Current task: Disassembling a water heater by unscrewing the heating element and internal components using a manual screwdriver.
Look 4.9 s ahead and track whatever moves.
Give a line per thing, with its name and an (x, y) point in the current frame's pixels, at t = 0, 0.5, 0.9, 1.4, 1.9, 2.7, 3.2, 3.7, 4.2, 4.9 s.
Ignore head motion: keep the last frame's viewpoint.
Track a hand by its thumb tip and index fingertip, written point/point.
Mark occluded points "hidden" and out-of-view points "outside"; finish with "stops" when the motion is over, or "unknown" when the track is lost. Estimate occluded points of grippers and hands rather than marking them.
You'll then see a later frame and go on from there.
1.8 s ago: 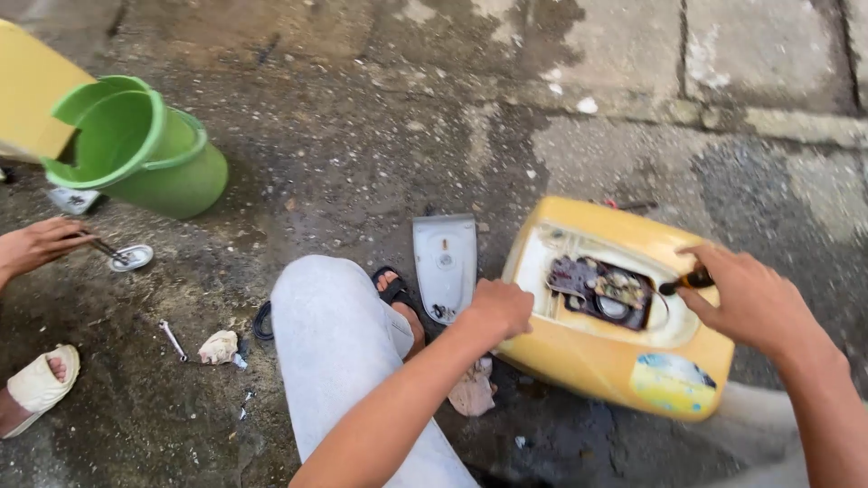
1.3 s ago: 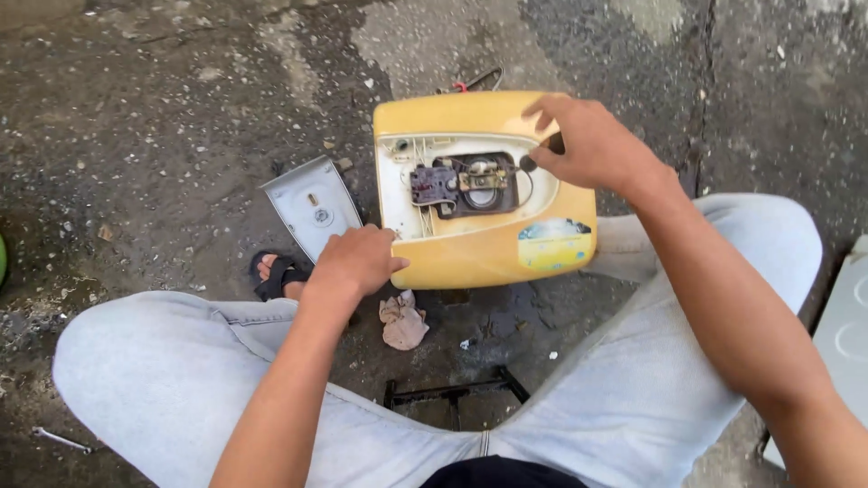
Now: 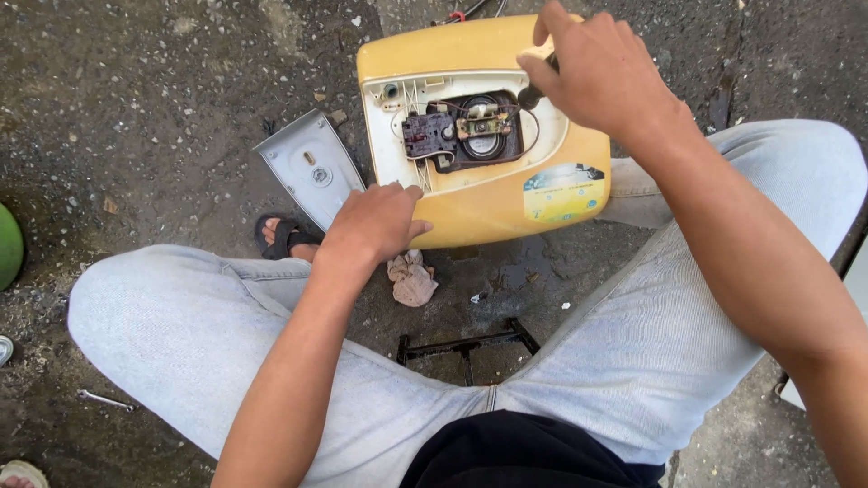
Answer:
screwdriver with black and orange handle: (533, 92) (528, 102) (530, 105) (538, 87) (541, 101) (541, 78) (546, 87) (527, 100) (528, 101) (549, 79)
left hand: (431, 228)/(412, 211) (429, 229)/(418, 188) (426, 230)/(415, 185) (420, 228)/(405, 202) stops
right hand: (524, 57)/(547, 41) (516, 77)/(536, 54) (497, 63)/(562, 21) (499, 95)/(554, 67) (551, 108)/(515, 54) (499, 112)/(534, 82) (510, 109)/(561, 52) (534, 100)/(524, 81) (542, 111)/(521, 76) (553, 72)/(562, 46)

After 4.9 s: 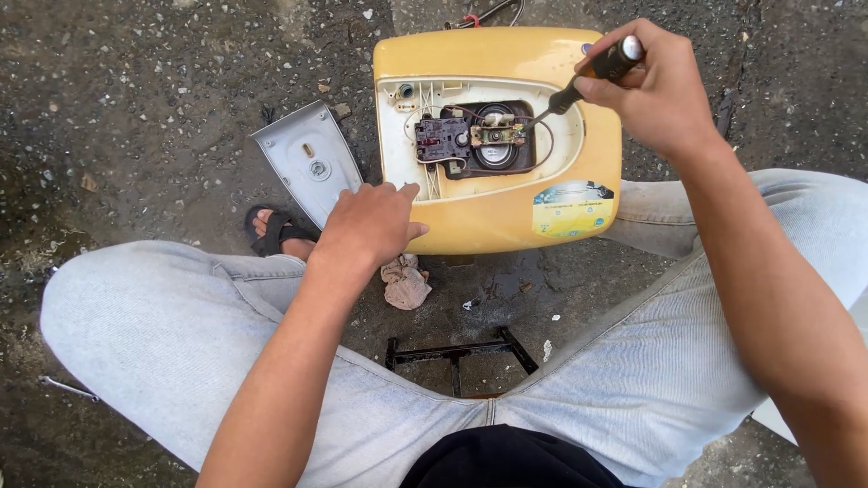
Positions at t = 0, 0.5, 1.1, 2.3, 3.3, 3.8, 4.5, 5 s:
screwdriver with black and orange handle: (575, 91) (553, 117) (558, 113) (569, 102) (564, 129) (562, 101) (571, 107) (601, 100)
right hand: (580, 84)/(592, 59) (536, 94)/(581, 94) (565, 123)/(565, 86) (546, 120)/(578, 76) (558, 117)/(569, 28) (558, 61)/(595, 68) (580, 100)/(580, 69) (633, 70)/(643, 64)

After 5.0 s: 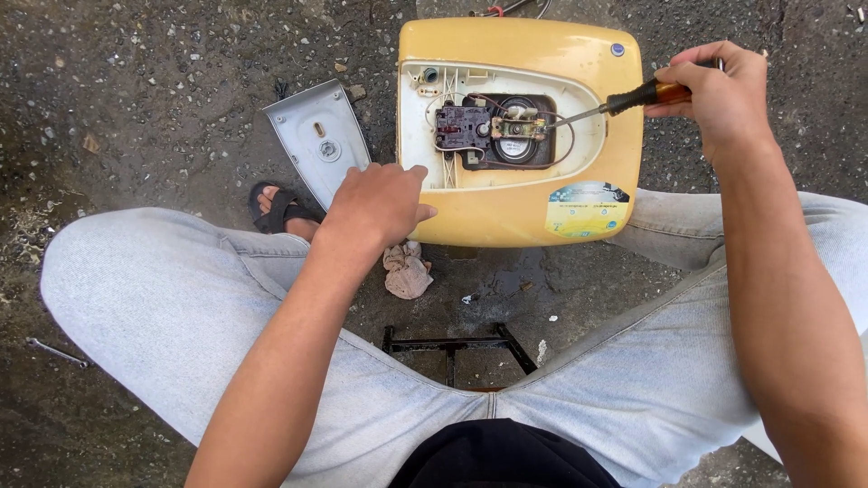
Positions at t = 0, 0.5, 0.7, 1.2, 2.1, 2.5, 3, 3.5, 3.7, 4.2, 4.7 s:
screwdriver with black and orange handle: (627, 100) (633, 113) (633, 116) (608, 119) (584, 140) (586, 137) (585, 138) (585, 136) (586, 132) (664, 79) (666, 64)
left hand: (432, 210)/(411, 196) (428, 210)/(410, 191) (426, 209)/(408, 191) (497, 162)/(493, 105) (491, 169)/(491, 142) (486, 168)/(485, 144) (479, 167)/(478, 145) (475, 163)/(471, 153) (474, 160)/(472, 157) (343, 195)/(330, 204) (326, 187)/(319, 192)
right hand: (662, 73)/(674, 67) (674, 95)/(672, 97) (674, 100)/(674, 101) (647, 100)/(658, 102) (627, 116)/(619, 116) (640, 110)/(638, 109) (645, 111)/(644, 113) (640, 103)/(646, 114) (640, 96)/(645, 106) (728, 59)/(730, 76) (735, 48)/(729, 65)

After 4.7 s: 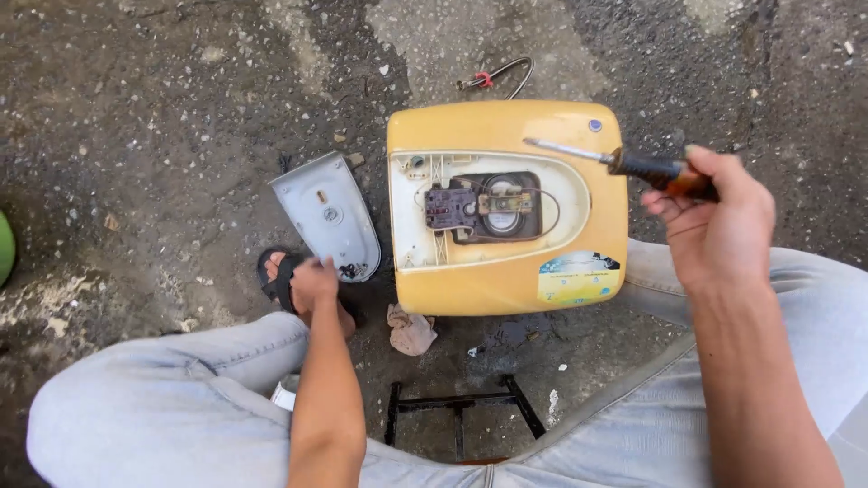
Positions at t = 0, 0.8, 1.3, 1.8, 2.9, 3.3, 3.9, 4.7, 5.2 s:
screwdriver with black and orange handle: (631, 165) (780, 170) (776, 181) (765, 191) (672, 190) (658, 186) (606, 209) (579, 226) (564, 225)
left hand: (327, 256)/(321, 260) (539, 212)/(513, 203) (527, 211)/(514, 220) (524, 203)/(513, 218) (328, 262)/(323, 269) (342, 276)/(338, 282) (444, 169)/(436, 163) (492, 188)/(488, 179) (500, 190)/(489, 189)
right hand: (694, 155)/(691, 169) (866, 182)/(856, 201) (866, 195)/(853, 207) (854, 196)/(847, 214) (740, 175)/(752, 191) (731, 190)/(716, 168) (629, 197)/(635, 194) (583, 231)/(583, 215) (564, 233)/(565, 219)

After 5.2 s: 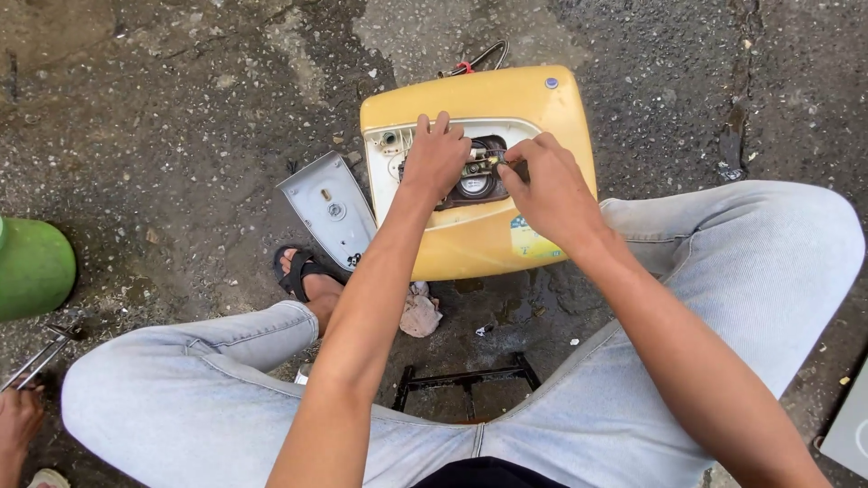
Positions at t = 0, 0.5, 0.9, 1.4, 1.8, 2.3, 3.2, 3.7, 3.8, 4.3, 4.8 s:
screwdriver with black and orange handle: (509, 165) (505, 163) (511, 164) (509, 167) (518, 166) (516, 169) (515, 167) (517, 165) (517, 165) (526, 141) (510, 126)
dark thermostat block with wires: (418, 169) (418, 167) (429, 160) (413, 158) (414, 158) (415, 162) (431, 160) (428, 163) (428, 165) (237, 140) (303, 235)
left hand: (468, 155)/(458, 155) (468, 156)/(455, 154) (439, 116)/(454, 118) (452, 130)/(439, 132) (472, 143)/(472, 150) (488, 145)/(476, 153) (484, 141)/(473, 103) (423, 189)/(423, 145) (430, 189)/(429, 142) (259, 131)/(230, 135) (318, 226)/(287, 233)
right hand: (507, 171)/(511, 161) (504, 168)/(512, 158) (505, 166)/(510, 159) (512, 157)/(517, 159) (517, 162)/(528, 158) (511, 172)/(523, 166) (512, 163)/(523, 181) (524, 163)/(530, 157) (521, 159)/(530, 153) (566, 124)/(551, 135) (542, 119)/(531, 139)

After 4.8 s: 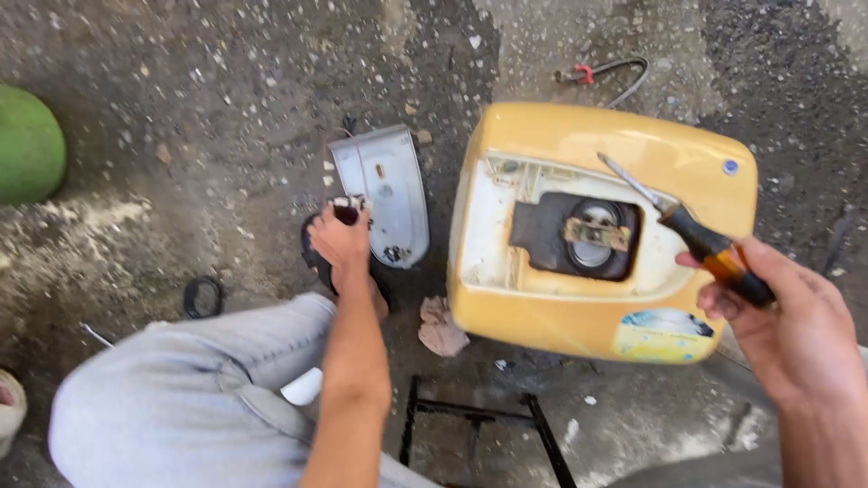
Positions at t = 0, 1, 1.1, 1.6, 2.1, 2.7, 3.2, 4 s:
screwdriver with black and orange handle: (688, 228) (630, 241) (633, 239) (632, 241) (640, 243) (707, 290) (582, 358) hidden
dark thermostat block with wires: (346, 213) (386, 190) stops
left hand: (366, 210)/(328, 206) (379, 243)/(376, 228) (384, 248)/(383, 231) (381, 253)/(389, 238) (387, 248)/(385, 241) (589, 245)/(585, 238) (574, 303)/(582, 302) (635, 366)/(646, 365)
right hand: (746, 245)/(708, 254) (670, 261)/(651, 253) (674, 260)/(653, 251) (669, 262)/(652, 254) (674, 262)/(657, 254) (737, 333)/(698, 301) (597, 388)/(559, 380) (642, 373)/(624, 328)

